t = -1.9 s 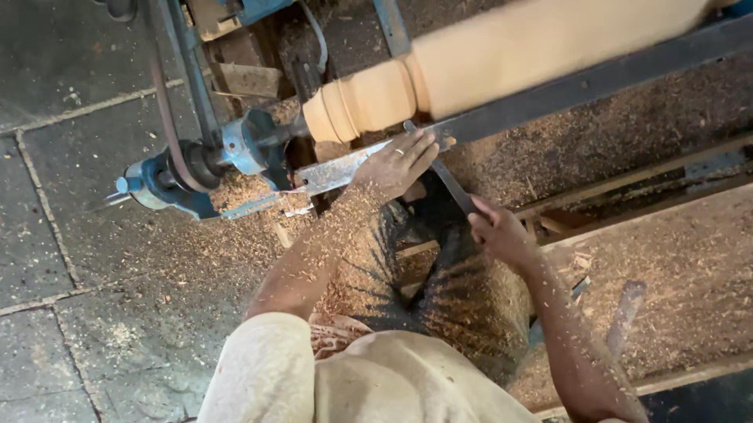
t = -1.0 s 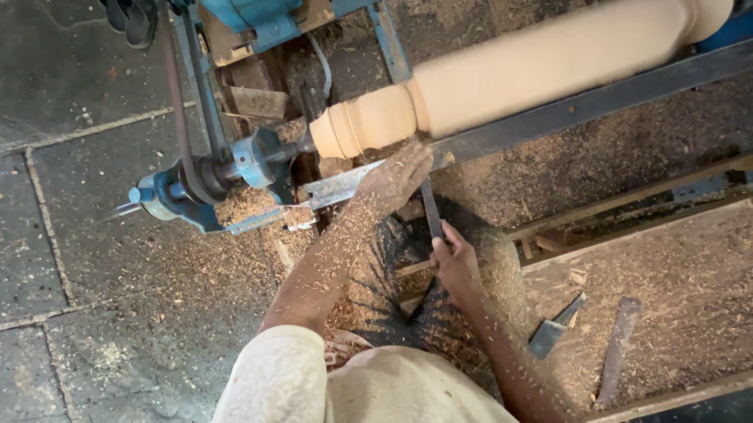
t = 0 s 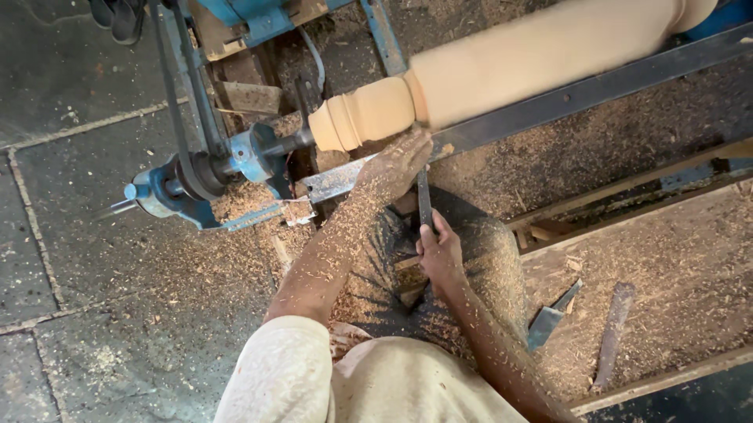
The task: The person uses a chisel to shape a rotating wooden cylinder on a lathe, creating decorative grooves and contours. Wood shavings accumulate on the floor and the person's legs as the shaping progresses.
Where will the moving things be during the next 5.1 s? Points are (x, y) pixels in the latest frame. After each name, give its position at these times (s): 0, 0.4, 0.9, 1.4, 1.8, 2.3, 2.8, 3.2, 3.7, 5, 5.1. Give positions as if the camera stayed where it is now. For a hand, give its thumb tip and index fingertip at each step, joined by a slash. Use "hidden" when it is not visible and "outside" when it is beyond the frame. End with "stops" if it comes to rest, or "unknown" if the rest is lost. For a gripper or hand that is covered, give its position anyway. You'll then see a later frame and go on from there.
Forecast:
left hand: (423, 167)/(428, 141) (417, 168)/(430, 144) (402, 169)/(413, 151) (397, 174)/(407, 154) (398, 174)/(409, 153) (397, 172)/(408, 149) (392, 178)/(406, 151) (394, 176)/(405, 149) (397, 175)/(401, 147) (396, 168)/(409, 147) (396, 171)/(408, 149)
right hand: (421, 225)/(423, 206) (423, 229)/(426, 208) (421, 237)/(426, 212) (433, 235)/(432, 208) (442, 229)/(438, 202) (450, 220)/(446, 191) (421, 234)/(424, 207) (436, 227)/(434, 199) (444, 221)/(439, 192) (422, 235)/(428, 207) (426, 234)/(429, 207)

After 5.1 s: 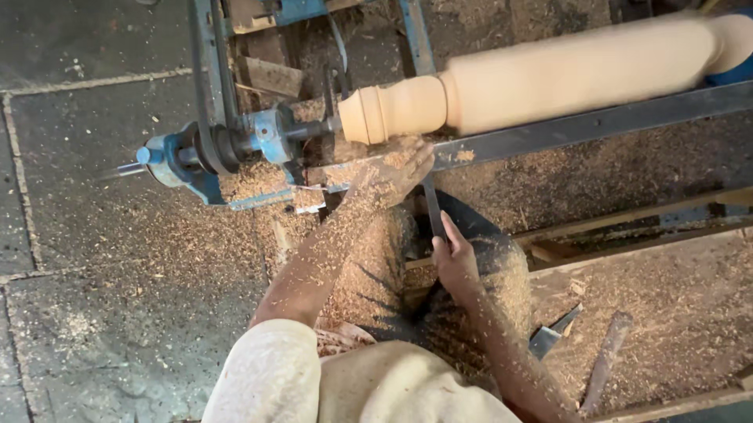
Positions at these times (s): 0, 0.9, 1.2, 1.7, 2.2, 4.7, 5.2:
long dark flat chisel: (433, 208) (442, 205) (445, 203) (441, 197) (423, 213) (351, 246) (418, 226)
left hand: (412, 176)/(429, 155) (414, 182)/(423, 154) (417, 180)/(422, 153) (416, 181)/(413, 150) (386, 149)/(407, 138) (234, 321)/(235, 304) (393, 196)/(412, 175)
right hand: (435, 242)/(440, 216) (455, 236)/(452, 207) (457, 235)/(454, 204) (457, 226)/(454, 196) (423, 242)/(431, 215) (390, 268)/(389, 245) (427, 255)/(429, 229)

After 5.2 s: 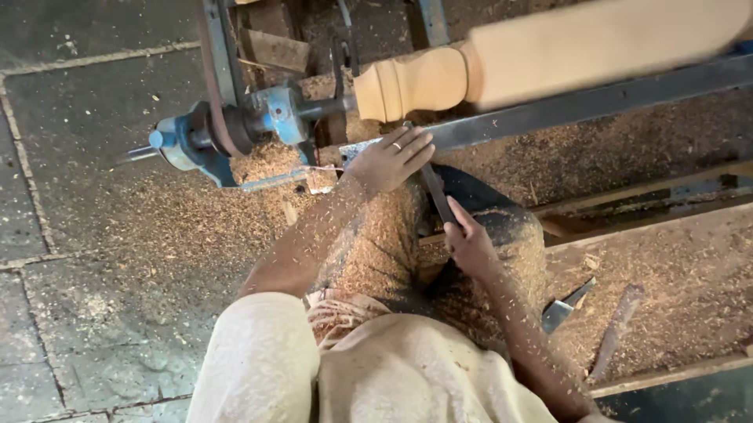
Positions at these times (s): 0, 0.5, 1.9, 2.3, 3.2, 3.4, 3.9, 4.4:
left hand: (413, 164)/(433, 141) (418, 164)/(429, 137) (418, 165)/(432, 145) (426, 155)/(430, 142) (421, 165)/(434, 142) (420, 160)/(435, 141) (428, 159)/(445, 139) (429, 163)/(453, 143)
right hand: (447, 225)/(448, 199) (445, 222)/(446, 196) (449, 219)/(449, 193) (449, 220)/(451, 193) (438, 215)/(445, 191) (436, 216)/(443, 192) (425, 215)/(436, 193) (443, 221)/(453, 196)

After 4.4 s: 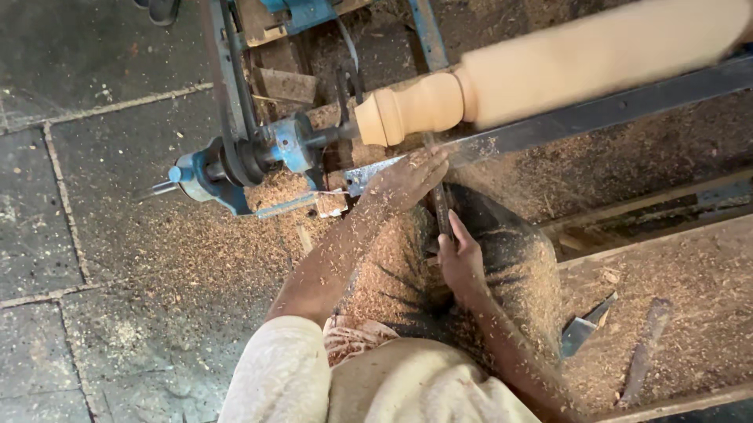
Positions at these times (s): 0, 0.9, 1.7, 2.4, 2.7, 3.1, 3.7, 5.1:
long dark flat chisel: (440, 207) (464, 201) (444, 207) (454, 205) (456, 204) (462, 202) (465, 197) (474, 186)
left hand: (423, 182)/(445, 162) (425, 181)/(444, 160) (434, 178)/(452, 161) (435, 197)/(460, 174) (393, 164)/(436, 137) (435, 186)/(443, 151) (429, 175)/(441, 153) (445, 179)/(443, 150)
right hand: (441, 239)/(450, 213) (478, 225)/(473, 195) (441, 238)/(452, 212) (460, 234)/(462, 208) (467, 231)/(467, 204) (473, 228)/(471, 198) (480, 220)/(474, 191) (497, 209)/(487, 179)

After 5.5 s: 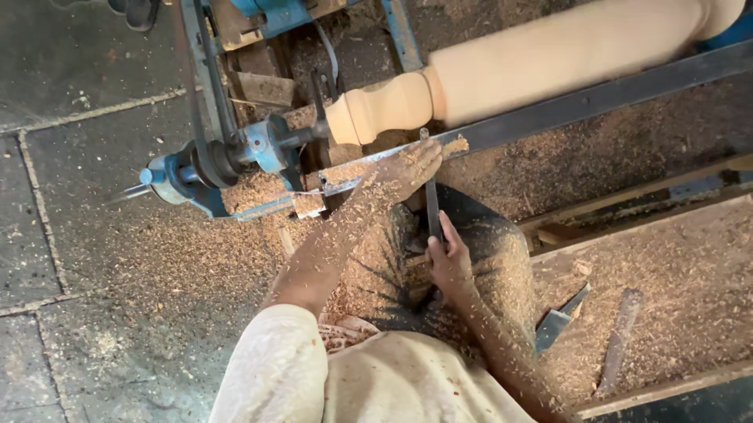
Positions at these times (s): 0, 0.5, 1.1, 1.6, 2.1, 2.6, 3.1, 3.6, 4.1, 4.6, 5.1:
long dark flat chisel: (432, 207) (440, 208) (448, 208) (454, 203) (457, 199) (458, 192) (458, 181) (455, 186) (437, 202) (444, 202) (447, 204)
left hand: (420, 176)/(436, 155) (418, 172)/(430, 152) (418, 173)/(431, 153) (414, 173)/(427, 149) (424, 167)/(425, 147) (417, 172)/(421, 150) (436, 172)/(424, 141) (429, 176)/(423, 145) (421, 173)/(438, 151) (417, 170)/(435, 149) (418, 171)/(429, 153)
right hand: (429, 238)/(439, 211) (442, 238)/(447, 209) (456, 237)/(455, 206) (460, 225)/(459, 190) (468, 222)/(463, 190) (474, 213)/(467, 181) (477, 190)/(465, 164) (475, 205)/(466, 179) (438, 233)/(447, 206) (447, 231)/(452, 201) (454, 232)/(456, 202)

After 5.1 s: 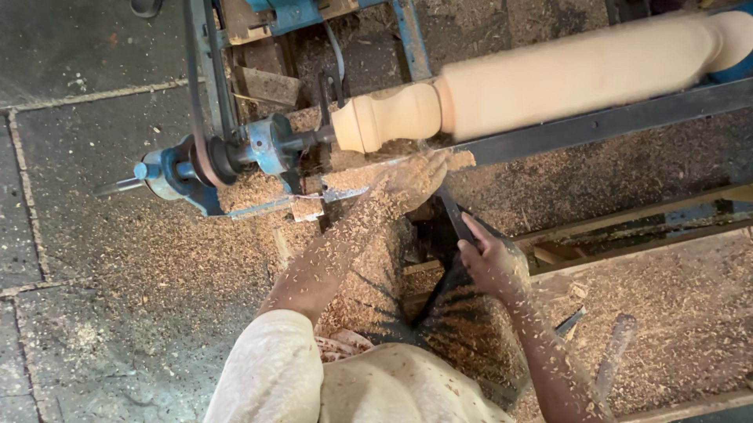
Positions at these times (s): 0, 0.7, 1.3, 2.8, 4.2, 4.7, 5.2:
long dark flat chisel: (453, 214) (464, 212) (455, 212) (608, 373) stops
narrow steel chisel: (565, 327) hidden hidden (543, 346) (456, 202) (454, 196) (451, 194)
left hand: (428, 182)/(441, 164) (431, 178)/(438, 162) (429, 184)/(433, 165) (309, 242)/(295, 226) (429, 200)/(455, 177) (431, 190)/(456, 170) (431, 187)/(455, 168)
right hand: (462, 246)/(464, 215) (475, 238)/(472, 204) (476, 242)/(473, 209) (514, 374)/(511, 381) (426, 244)/(425, 229) (428, 235)/(437, 214) (426, 230)/(436, 209)

